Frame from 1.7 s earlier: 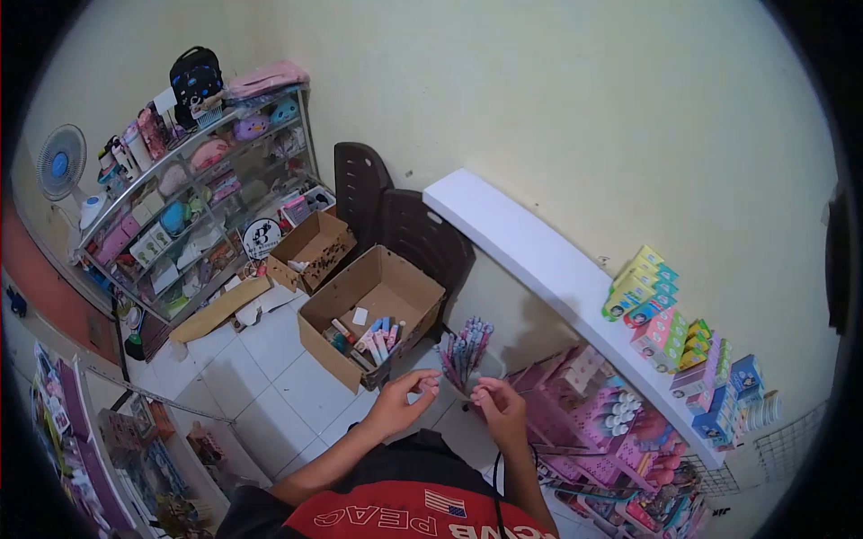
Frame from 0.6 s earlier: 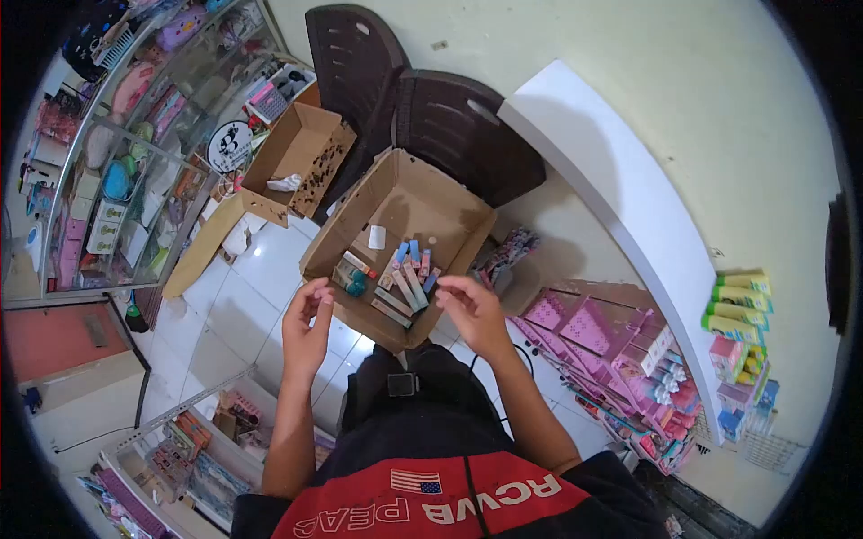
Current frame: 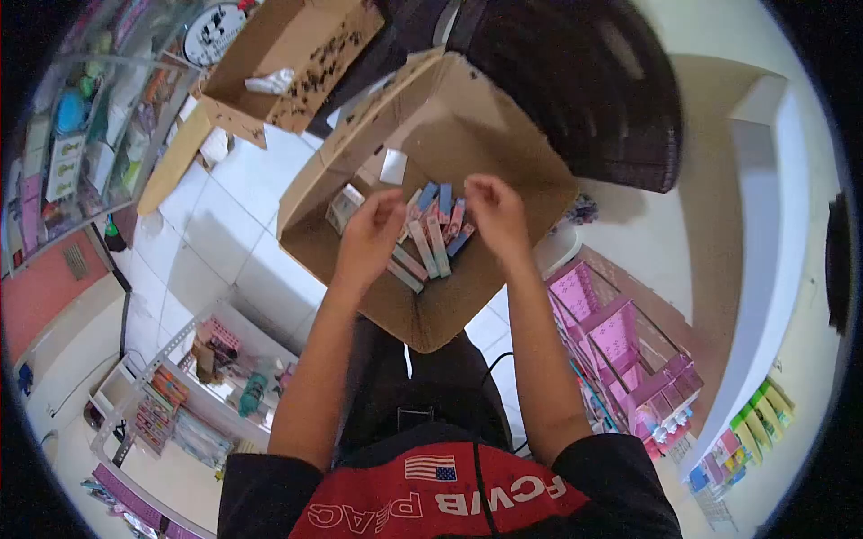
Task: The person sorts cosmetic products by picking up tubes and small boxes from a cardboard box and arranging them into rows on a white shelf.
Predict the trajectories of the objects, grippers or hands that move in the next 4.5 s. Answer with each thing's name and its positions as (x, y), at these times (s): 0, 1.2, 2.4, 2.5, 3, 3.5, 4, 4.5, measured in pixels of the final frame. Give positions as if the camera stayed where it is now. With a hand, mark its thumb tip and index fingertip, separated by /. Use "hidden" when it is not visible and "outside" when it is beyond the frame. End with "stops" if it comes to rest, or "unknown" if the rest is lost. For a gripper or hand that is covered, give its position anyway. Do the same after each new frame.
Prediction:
slim pink carton with blue top: (423, 202) (420, 190) (422, 186) (424, 184) (419, 174) (414, 166) (438, 270) (448, 423)
slim pink carton with blue top: (445, 202) (453, 192) (456, 183) (457, 175) (455, 180) (450, 178) (510, 269) (578, 427)
left hand: (403, 212)/(400, 196) (427, 203)/(413, 201) (413, 182)/(418, 189) (415, 179)/(423, 189) (422, 176)/(424, 182) (415, 170)/(414, 168) (434, 281)/(441, 268) (444, 422)/(458, 406)
right hand: (468, 190)/(466, 183) (444, 195)/(449, 200) (444, 185)/(452, 190) (447, 171)/(450, 175) (442, 173)/(450, 171) (445, 170)/(452, 160) (524, 280)/(532, 248) (579, 481)/(608, 464)

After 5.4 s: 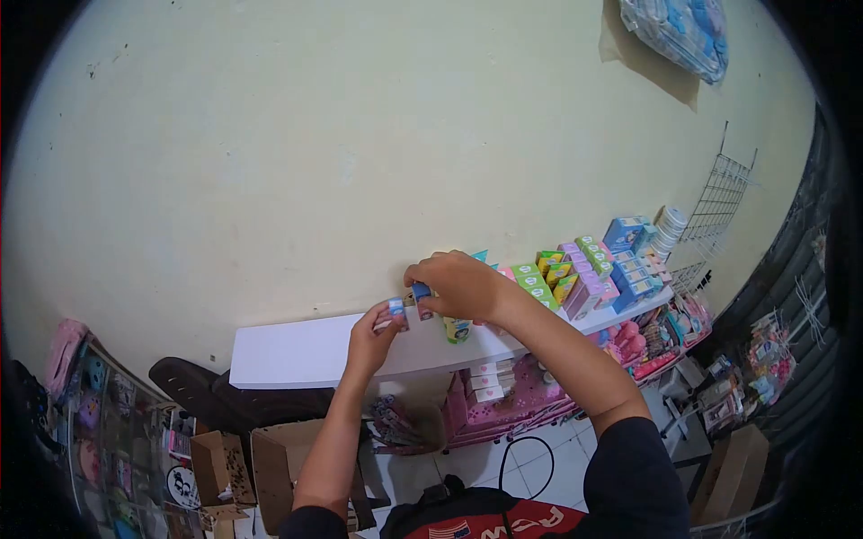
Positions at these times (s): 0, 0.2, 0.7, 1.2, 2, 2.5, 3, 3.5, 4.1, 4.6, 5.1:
slim pink carton with blue top: (398, 314) (412, 300) hidden hidden hidden hidden (426, 284) stops
slim pink carton with blue top: hidden hidden hidden hidden hidden hidden hidden hidden hidden (299, 470) (328, 479)
left hand: (400, 318)/(396, 304) (414, 304)/(408, 289) (418, 306)/(412, 288) (420, 305)/(416, 296) (428, 314)/(419, 301) (427, 317)/(417, 297) (370, 390)/(364, 379) (299, 475)/(295, 468) (269, 487)/(270, 481) (292, 480)/(293, 476) (329, 479)/(325, 476)
right hand: (424, 305)/(415, 286) (429, 304)/(421, 285) (425, 301)/(417, 283) (414, 288)/(416, 288) (413, 285)/(413, 281) (417, 293)/(416, 280) (417, 419)/(413, 411) (368, 444)/(362, 439) (332, 490)/(331, 486) (318, 485)/(319, 482) (336, 476)/(340, 473)

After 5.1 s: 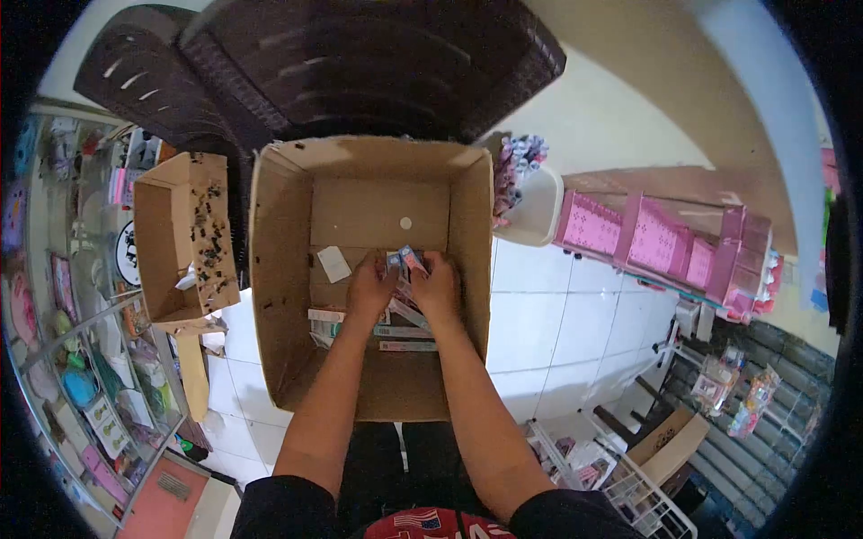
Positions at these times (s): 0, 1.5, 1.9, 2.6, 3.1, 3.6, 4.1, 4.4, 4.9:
slim pink carton with blue top: (392, 264) (304, 428) (367, 530) (693, 514) hidden hidden hidden hidden hidden
slim pink carton with blue top: (413, 261) (413, 445) outside (711, 509) (767, 465) hidden hidden (832, 247) hidden
left hand: (397, 268)/(385, 256) (317, 451)/(294, 384) outside/(358, 505) (690, 524)/(715, 494) unknown
right hand: (414, 264)/(420, 257) (405, 475)/(435, 447) outside (693, 526)/(717, 509) (754, 483)/(770, 464) unknown

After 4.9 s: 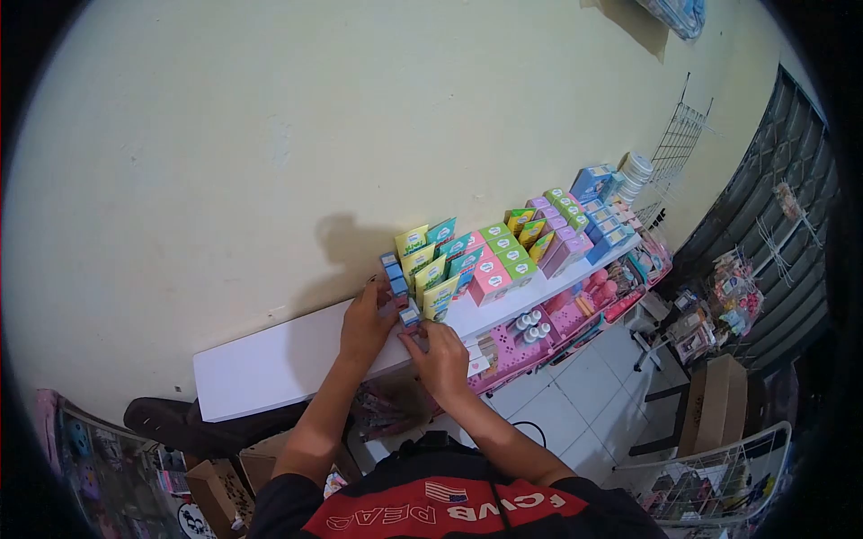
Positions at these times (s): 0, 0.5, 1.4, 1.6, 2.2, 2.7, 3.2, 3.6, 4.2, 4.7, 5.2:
slim pink carton with blue top: (413, 322) (412, 319) (405, 305) stops
slim pink carton with blue top: hidden hidden hidden hidden hidden hidden (345, 479) (345, 479) (345, 479) (339, 475) (304, 482)
left hand: (400, 310)/(387, 288) (397, 331)/(389, 311) (407, 320)/(391, 303) (400, 335)/(383, 315) (380, 467)/(359, 453) outside/(300, 538) (270, 532)/(258, 521) (278, 510)/(272, 499) (332, 476)/(325, 471) (338, 474)/(332, 472) (306, 481)/(303, 481)
right hand: (407, 336)/(424, 327) (408, 334)/(423, 329) (414, 339)/(420, 330) (418, 358)/(421, 348) (437, 445)/(432, 429) (385, 502)/(377, 491) (321, 515)/(316, 503) (326, 515)/(325, 507) (342, 484)/(343, 474) (343, 479)/(344, 470) (337, 481)/(335, 472)

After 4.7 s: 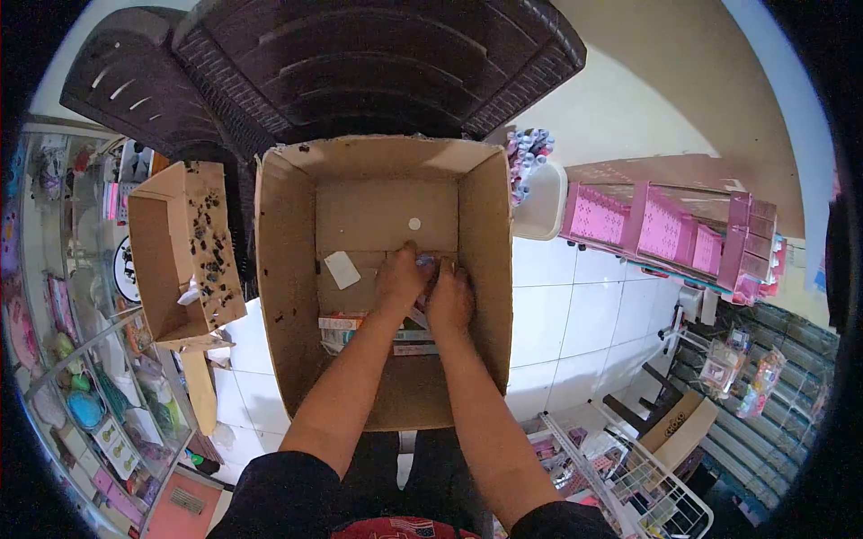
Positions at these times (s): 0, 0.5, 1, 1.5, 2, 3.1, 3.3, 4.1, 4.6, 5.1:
slim pink carton with blue top: (423, 263) (372, 261) (361, 362) (473, 535) (695, 506) hidden hidden hidden hidden hidden
slim pink carton with blue top: (446, 269) (446, 284) (486, 397) (605, 514) (738, 481) hidden hidden hidden hidden hidden
left hand: (430, 263)/(417, 252) (385, 266)/(374, 258) (365, 375)/(360, 337) outside/(503, 512) (712, 508)/(723, 480) unknown
right hand: (437, 276)/(444, 260) (446, 286)/(451, 267) (496, 395)/(497, 355) outside/(612, 496) (731, 496)/(761, 458) unknown

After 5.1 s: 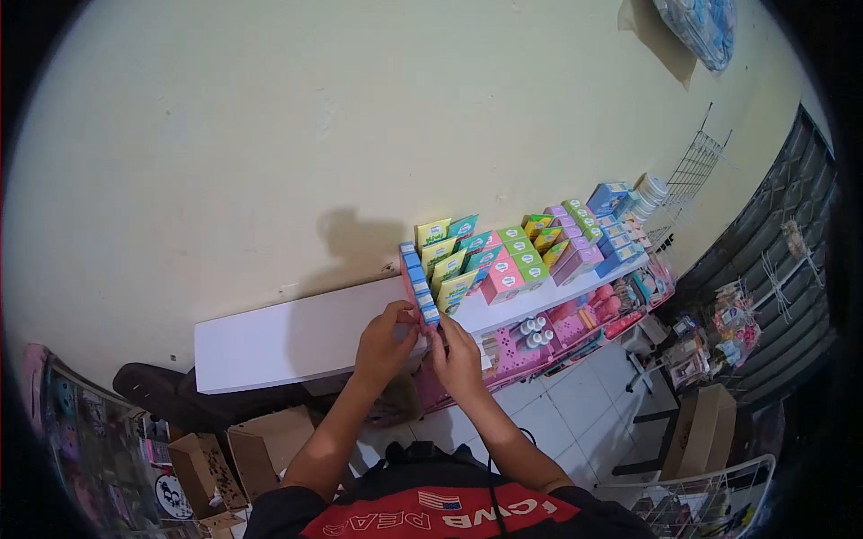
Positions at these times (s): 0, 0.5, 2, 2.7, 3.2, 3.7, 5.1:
left hand: (415, 329)/(408, 307) (416, 330)/(411, 309) (359, 519)/(345, 505) (221, 520)/(215, 507) (246, 485)/(244, 475) (301, 463)/(301, 458) (335, 470)/(330, 458)
right hand: (434, 333)/(439, 312) (432, 335)/(437, 313) (433, 489)/(428, 470) (278, 515)/(274, 498) (307, 495)/(307, 483) (328, 478)/(333, 475) (331, 486)/(337, 486)

